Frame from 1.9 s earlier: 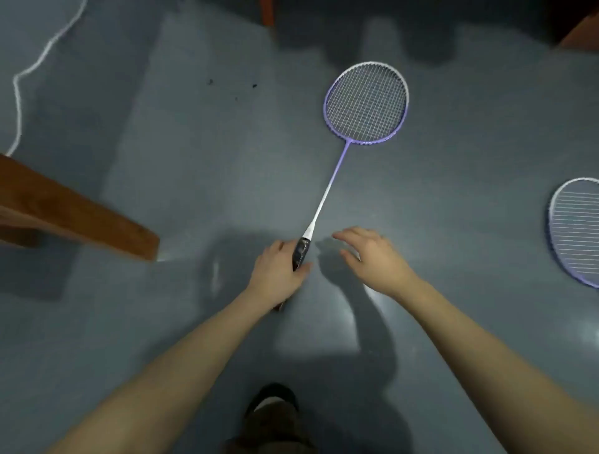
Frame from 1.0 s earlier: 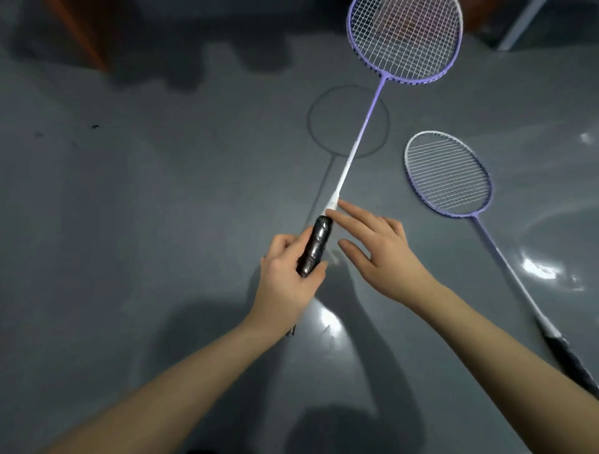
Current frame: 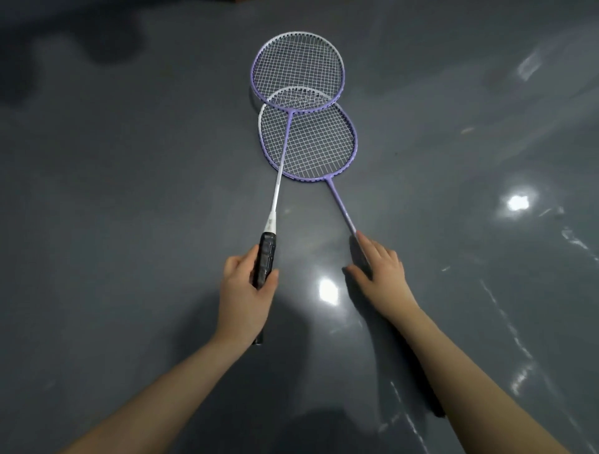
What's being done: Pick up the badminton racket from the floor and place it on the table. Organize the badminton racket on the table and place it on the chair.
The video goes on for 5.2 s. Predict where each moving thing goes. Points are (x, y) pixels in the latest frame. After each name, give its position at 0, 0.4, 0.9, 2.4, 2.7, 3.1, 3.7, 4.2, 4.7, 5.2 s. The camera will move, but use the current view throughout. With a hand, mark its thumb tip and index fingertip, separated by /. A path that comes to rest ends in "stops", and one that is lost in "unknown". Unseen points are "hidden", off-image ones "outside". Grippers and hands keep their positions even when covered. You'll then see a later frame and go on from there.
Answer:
purple and white badminton racket: (282, 164) (254, 155) outside hidden hidden hidden hidden hidden hidden hidden
purple and white badminton racket: (351, 225) (339, 223) outside hidden hidden hidden hidden hidden hidden hidden
left hand: (274, 270)/(266, 243) (240, 268)/(231, 239) unknown
right hand: (349, 265)/(359, 233) (357, 274)/(353, 252) unknown

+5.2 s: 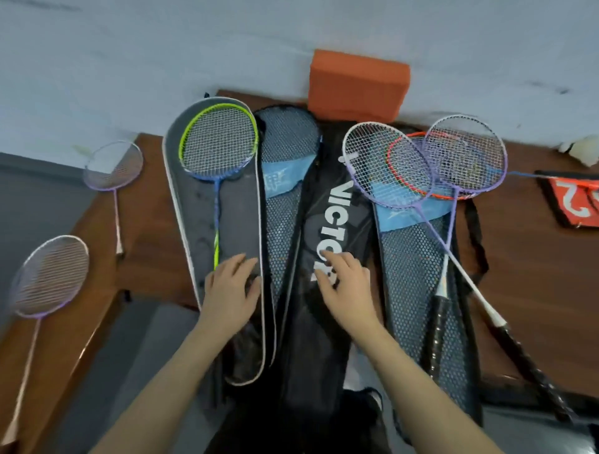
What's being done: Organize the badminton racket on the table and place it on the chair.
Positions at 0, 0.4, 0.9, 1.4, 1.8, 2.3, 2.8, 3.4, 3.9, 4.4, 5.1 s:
green and blue badminton racket: (216, 220) (205, 220) (215, 210) (338, 195) (493, 223) (439, 234) (446, 228) stops
red and blue badminton racket: (519, 174) (519, 174) (519, 174) (519, 174) (519, 174) (519, 174) (519, 174) (521, 180) (549, 207) (542, 232) (587, 268)
left hand: (258, 279)/(253, 262) (203, 260)/(211, 245) (227, 250)/(230, 235) (360, 249)/(345, 212) (512, 271)/(491, 236) (454, 279)/(441, 252) (505, 215)/(487, 202) (483, 179)/(480, 174) (482, 195)/(473, 185) (449, 258)/(432, 234) (454, 255)/(446, 237)
right hand: (318, 271)/(321, 253) (186, 297)/(211, 279) (226, 287)/(233, 270) (366, 309)/(367, 282) (527, 343)/(516, 313) (521, 284)/(513, 273) (543, 195)/(543, 180) (545, 183)/(534, 186) (563, 223)/(554, 220) (542, 255)/(533, 237) (574, 300)/(565, 280)

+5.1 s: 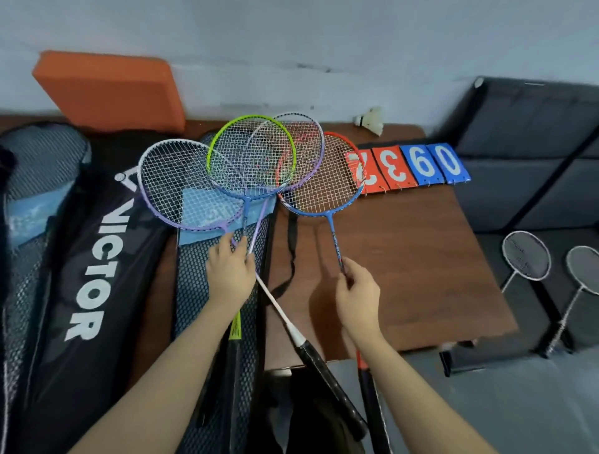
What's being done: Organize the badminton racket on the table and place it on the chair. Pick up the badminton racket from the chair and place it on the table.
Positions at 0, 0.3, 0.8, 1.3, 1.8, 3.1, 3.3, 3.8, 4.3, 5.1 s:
green and blue badminton racket: (243, 234) (243, 234) (255, 245) (253, 248) (255, 257) stops
red and blue badminton racket: (337, 248) (368, 256) (296, 234) (266, 245) (267, 257) stops
pink badminton racket: (507, 283) (507, 283) (507, 283) (507, 283) (507, 283) (507, 283) (507, 283) (516, 286) (531, 285) outside
pink badminton racket: (572, 303) (572, 303) (572, 303) (572, 303) (572, 303) (572, 303) (572, 303) (582, 302) (590, 299) outside
left hand: (249, 258)/(242, 241) (261, 262)/(250, 235) (260, 284)/(255, 261) (249, 294)/(249, 268) (322, 332)/(315, 307) (539, 353)/(532, 358) (547, 333)/(546, 338) (509, 314)/(497, 300) (522, 313)/(521, 299) outside
right hand: (344, 277)/(339, 259) (369, 288)/(369, 266) (300, 262)/(299, 243) (270, 265)/(270, 247) (390, 327)/(383, 308) outside outside (562, 328)/(571, 325) (572, 325)/(585, 318) outside

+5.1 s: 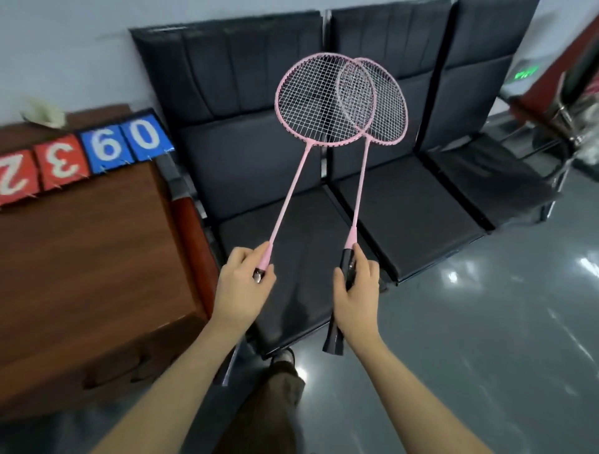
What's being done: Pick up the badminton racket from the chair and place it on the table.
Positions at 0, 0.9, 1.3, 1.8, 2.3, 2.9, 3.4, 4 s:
pink badminton racket: (291, 190) outside outside outside outside stops
pink badminton racket: (361, 183) outside outside outside outside outside outside outside
left hand: (271, 267)/(270, 242) outside outside outside outside outside outside unknown
right hand: (337, 268)/(355, 241) outside outside outside outside outside outside unknown

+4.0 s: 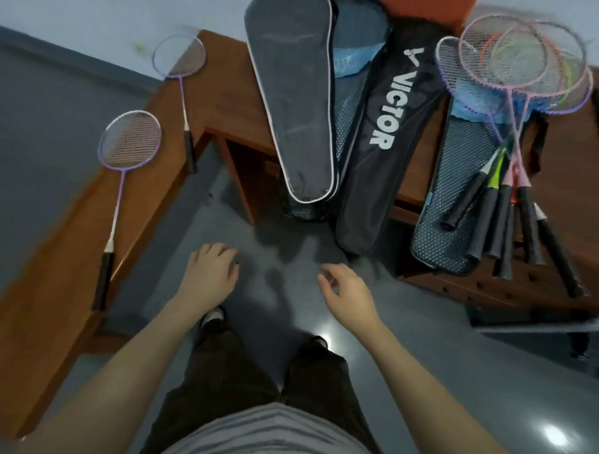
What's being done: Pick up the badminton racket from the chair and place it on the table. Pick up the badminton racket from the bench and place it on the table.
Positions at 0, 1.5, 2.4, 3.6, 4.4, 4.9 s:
purple and white badminton racket: (118, 204) (95, 163) (58, 120) (354, 117) (499, 95) (528, 108)
purple and white badminton racket: (183, 100) (176, 100) (149, 70) (519, 37) outside outside
left hand: (235, 263)/(235, 248) (119, 194)/(115, 176) (76, 137)/(71, 120) (350, 138)/(357, 104) (499, 110)/(504, 82) (527, 130)/(524, 111)
right hand: (320, 274)/(319, 267) (169, 149)/(181, 135) (138, 133)/(145, 110) (448, 202)/(491, 165) (558, 171)/(591, 145) (588, 186)/outside

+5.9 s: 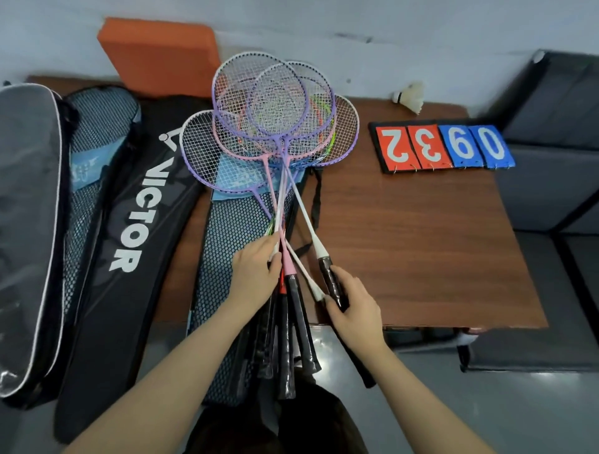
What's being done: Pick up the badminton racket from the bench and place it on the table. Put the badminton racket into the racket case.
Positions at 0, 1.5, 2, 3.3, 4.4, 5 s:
purple and white badminton racket: (295, 187) (283, 184) stops
grey racket case with white piping: (28, 234) (44, 232) (51, 233) (31, 258) (140, 215) (175, 230)
left hand: (276, 252)/(278, 235) (5, 289)/outside outside outside (42, 195)/(34, 165) (155, 206)/(150, 180)
right hand: (328, 297)/(330, 266) (46, 272)/(56, 252) (49, 272)/(60, 252) (13, 249)/(33, 224) (121, 209)/(123, 184) (264, 215)/(269, 203)

